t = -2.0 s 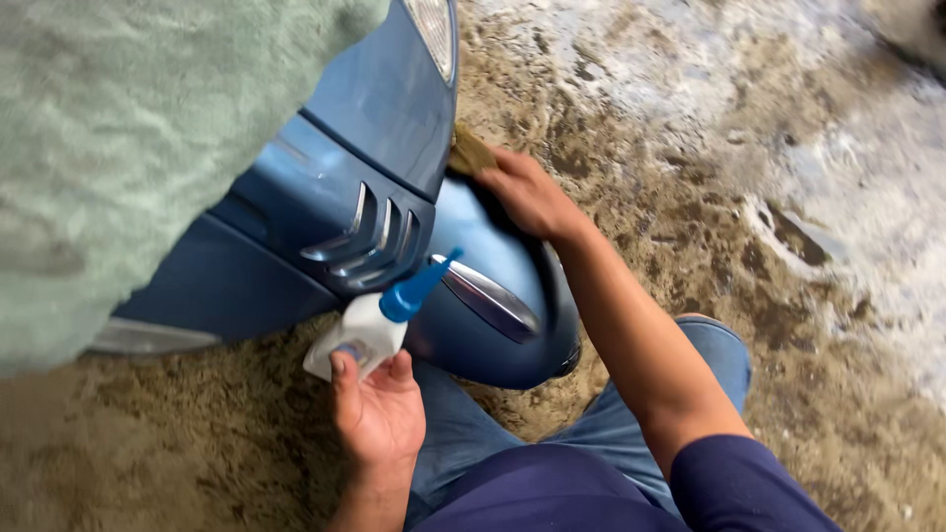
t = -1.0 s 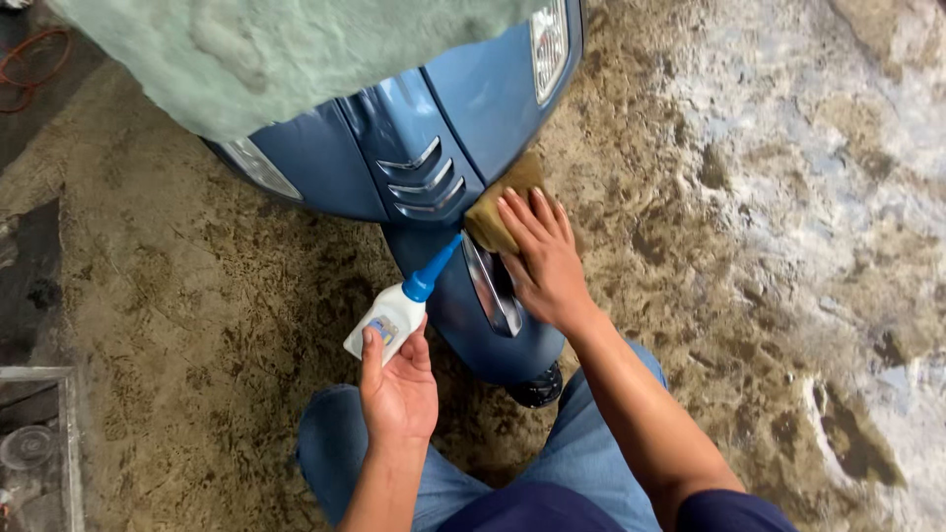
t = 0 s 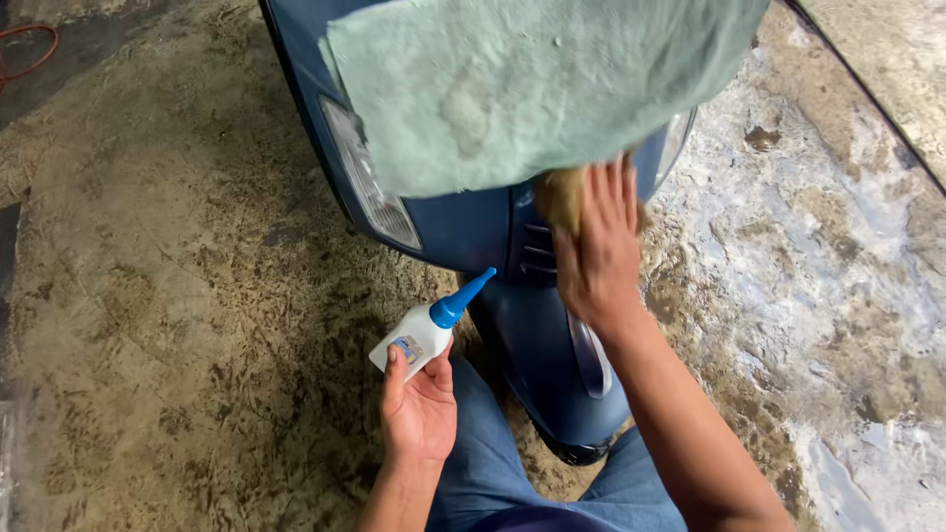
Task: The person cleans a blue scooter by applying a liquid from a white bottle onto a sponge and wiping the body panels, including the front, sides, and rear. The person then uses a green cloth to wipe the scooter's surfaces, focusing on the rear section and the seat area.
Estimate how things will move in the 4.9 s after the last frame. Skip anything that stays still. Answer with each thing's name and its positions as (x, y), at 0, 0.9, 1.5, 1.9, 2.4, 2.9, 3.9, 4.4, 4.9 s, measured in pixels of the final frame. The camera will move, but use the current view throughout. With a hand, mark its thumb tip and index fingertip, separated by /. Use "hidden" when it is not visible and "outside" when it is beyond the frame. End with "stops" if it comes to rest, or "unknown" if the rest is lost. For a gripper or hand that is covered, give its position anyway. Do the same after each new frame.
white bottle with blue nozzle: (421, 334) (399, 299) (448, 336) (517, 347) (577, 328) (595, 332) (521, 348) (524, 341) (617, 265)
brown sponge: (576, 199) (543, 259) (629, 194) (591, 188) (659, 257) (637, 266) (613, 188) (645, 163) (622, 169)
left hand: (389, 346)/(415, 321) (363, 309)/(389, 280) (418, 361)/(433, 320) (500, 374)/(494, 334) (581, 353)/(541, 338) (606, 347)/(560, 345) (509, 370)/(490, 346) (512, 365)/(494, 341) (614, 282)/(588, 265)
right hand: (572, 219)/(591, 167) (537, 298)/(512, 253) (605, 208)/(620, 154) (612, 192)/(607, 156) (690, 250)/(646, 244) (672, 239)/(629, 246) (630, 167)/(606, 165) (664, 167)/(643, 155) (624, 168)/(602, 168)

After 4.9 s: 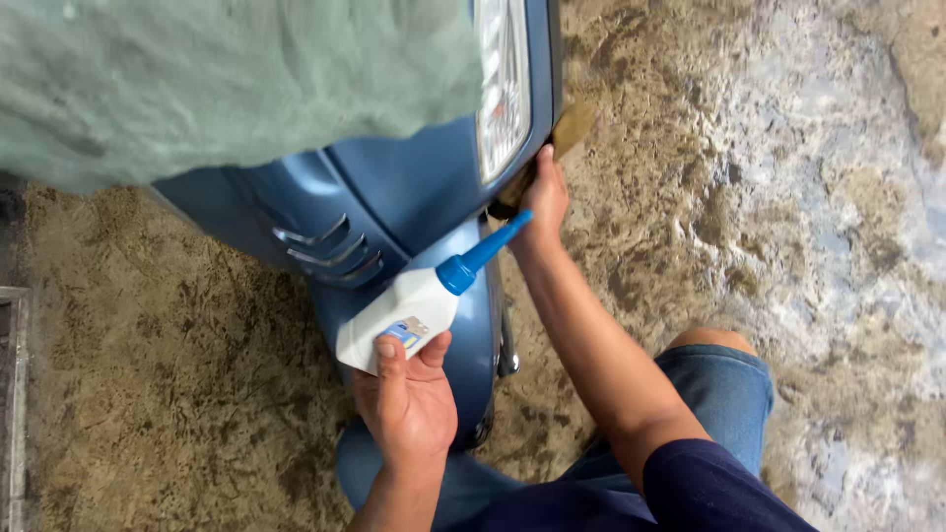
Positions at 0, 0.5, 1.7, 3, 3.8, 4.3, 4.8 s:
white bottle with blue nozzle: (412, 309) (466, 231) (430, 304) (451, 300) (447, 313) (451, 309) (442, 319)
brown sponge: (550, 151) (542, 150) (509, 257) (495, 190) (504, 256) (506, 246) (530, 156)
left hand: (383, 337)/(384, 300) (456, 261)/(435, 242) (426, 337)/(414, 318) (444, 333)/(427, 314) (436, 344)/(425, 323) (443, 341)/(429, 319) (436, 350)/(425, 326)
right hand: (549, 151)/(529, 145) (537, 159)/(529, 165) (521, 287)/(500, 265) (505, 201)/(515, 167) (515, 309)/(498, 298) (507, 255)/(503, 243) (548, 157)/(544, 148)

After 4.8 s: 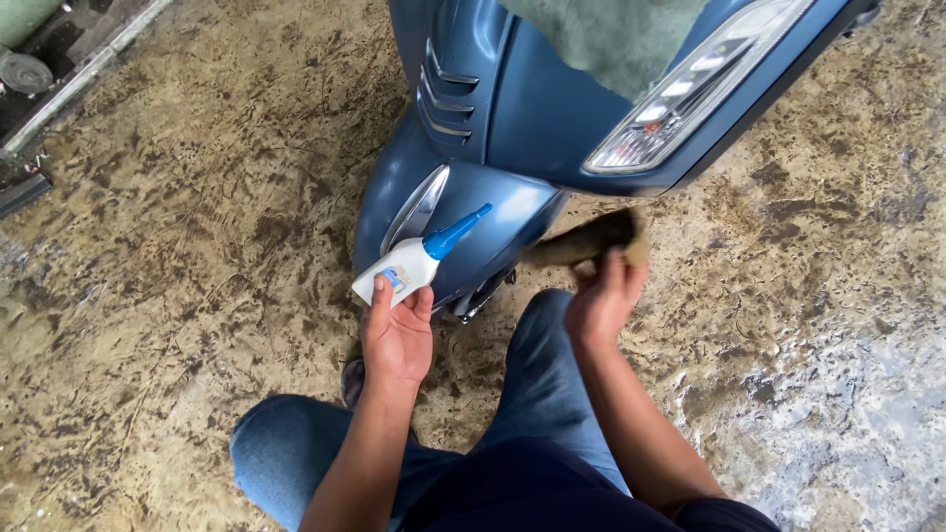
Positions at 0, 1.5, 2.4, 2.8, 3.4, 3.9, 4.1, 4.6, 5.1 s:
white bottle with blue nozzle: (406, 267) (395, 236) (423, 222) (552, 205) (591, 231) (549, 235) (549, 245) (524, 266) (544, 259)
brown sponge: (594, 241) (544, 227) (756, 59) outside (691, 175) (659, 173) (682, 151) (627, 198) (658, 175)
left hand: (378, 279)/(394, 260) (362, 242)/(376, 223) (387, 237)/(407, 206) (522, 229)/(522, 194) (556, 241)/(564, 225) (523, 252)/(521, 228) (521, 262)/(522, 241) (497, 280)/(500, 262) (517, 275)/(524, 255)
right hand: (603, 255)/(610, 247) (510, 252)/(521, 234) (676, 140)/(746, 100) (749, 94)/(798, 41) (677, 211)/(695, 184) (655, 196)/(661, 173) (682, 157)/(684, 150) (640, 171)/(616, 158) (671, 160)/(641, 147)

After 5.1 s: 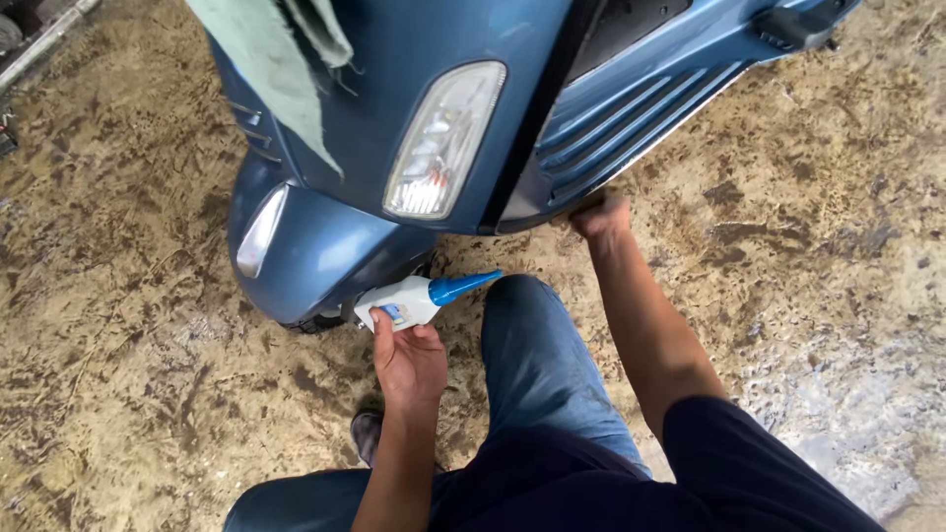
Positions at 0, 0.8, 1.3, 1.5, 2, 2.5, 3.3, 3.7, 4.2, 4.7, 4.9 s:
white bottle with blue nozzle: (408, 300) (437, 305) (445, 297) (428, 294) (442, 289) (467, 296) (517, 296) (524, 280) (532, 290) (546, 300) (539, 299)
brown sponge: (590, 202) (530, 269) (549, 279) (550, 279) (563, 191) (561, 156) (569, 125) (526, 78) outside outside (554, 101)
left hand: (373, 316)/(389, 294) (410, 322)/(406, 303) (434, 313)/(398, 288) (411, 311)/(383, 279) (406, 285)/(434, 275) (436, 287)/(459, 275) (485, 308)/(496, 281) (499, 315)/(504, 285) (509, 320)/(505, 289) (524, 337)/(521, 305) (515, 340)/(512, 305)
right hand: (604, 188)/(576, 170) (579, 248)/(550, 242) (564, 264)/(552, 252) (566, 270)/(562, 252) (551, 234)/(573, 194) (557, 194)/(557, 156) (579, 166)/(557, 138) (538, 141)/(509, 125) (524, 50)/(487, 39) outside (562, 161)/(538, 123)

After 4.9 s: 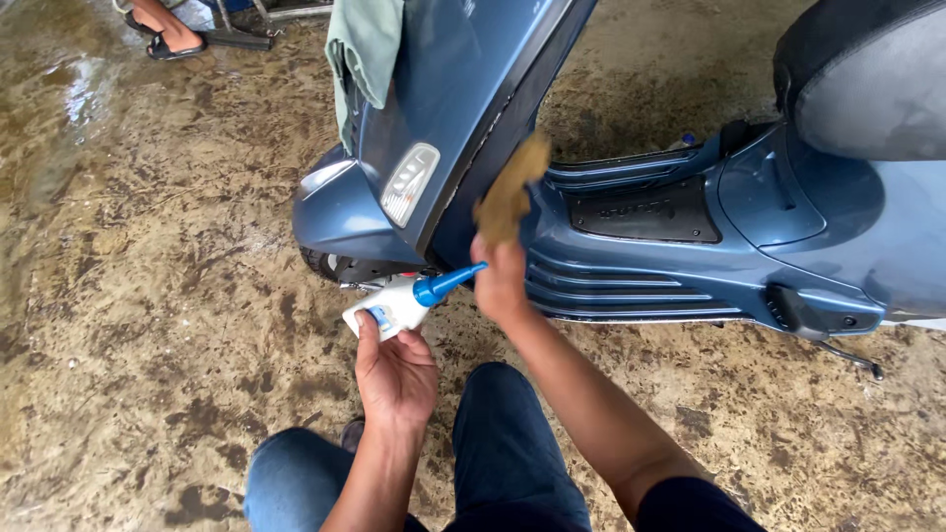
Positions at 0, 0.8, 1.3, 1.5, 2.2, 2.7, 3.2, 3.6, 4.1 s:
white bottle with blue nozzle: (399, 304) (373, 310) (440, 328) (488, 331) (512, 332) (552, 293) (558, 277) (520, 277) (534, 300)
brown sponge: (510, 192) (469, 273) (493, 274) (523, 282) (557, 277) (578, 273) (588, 266) (707, 267) (647, 277)
left hand: (357, 313)/(380, 295) (340, 309)/(362, 296) (411, 310)/(437, 305) (462, 312)/(480, 312) (489, 312)/(508, 315) (528, 283)/(546, 283) (536, 270)/(552, 269) (499, 273)/(513, 268) (510, 300)/(522, 291)
right hand: (489, 233)/(496, 201) (443, 315)/(430, 282) (476, 302)/(481, 273) (501, 297)/(505, 290) (525, 283)/(538, 268) (549, 293)/(557, 272) (577, 285)/(580, 278) (666, 259)/(675, 261) (621, 295)/(628, 290)

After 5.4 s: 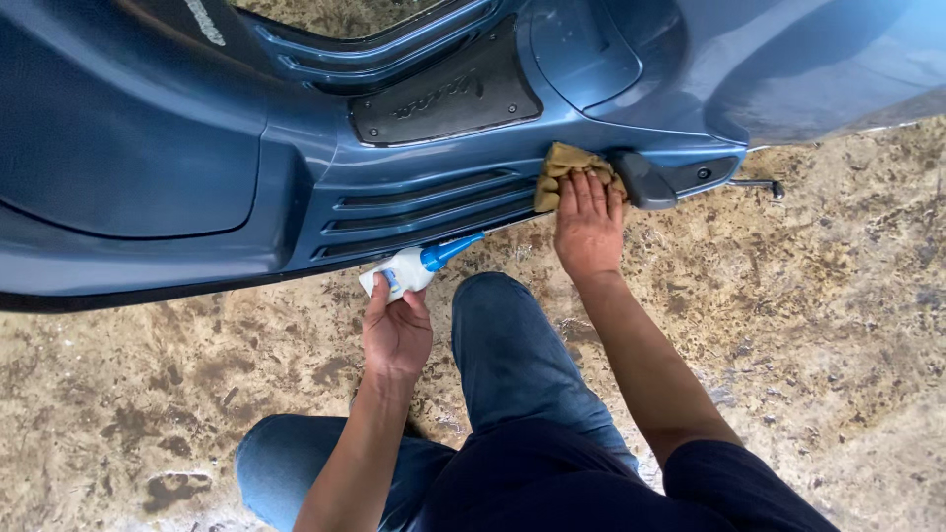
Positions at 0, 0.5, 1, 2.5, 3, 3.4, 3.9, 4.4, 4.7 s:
white bottle with blue nozzle: (406, 270) (467, 204) (511, 158) (280, 110) (215, 120) (157, 123) (105, 174) (16, 234) (1, 245)
brown sponge: (576, 176) (701, 116) (692, 168) (495, 61) (479, 52) (250, 77) (197, 94) (150, 120) (13, 7)
left hand: (375, 274)/(394, 262) (432, 200)/(453, 195) (478, 149)/(500, 149) (236, 115)/(266, 98) (169, 128)/(201, 106) (105, 141)/(142, 114) (40, 193)/(85, 148) outside outside
right hand: (560, 206)/(565, 182) (669, 161)/(684, 144) (660, 182)/(677, 174) (475, 91)/(473, 41) (442, 89)/(447, 38) (256, 143)/(243, 101) (172, 163)/(163, 98) (126, 174)/(110, 116) (30, 105)/(6, 22)

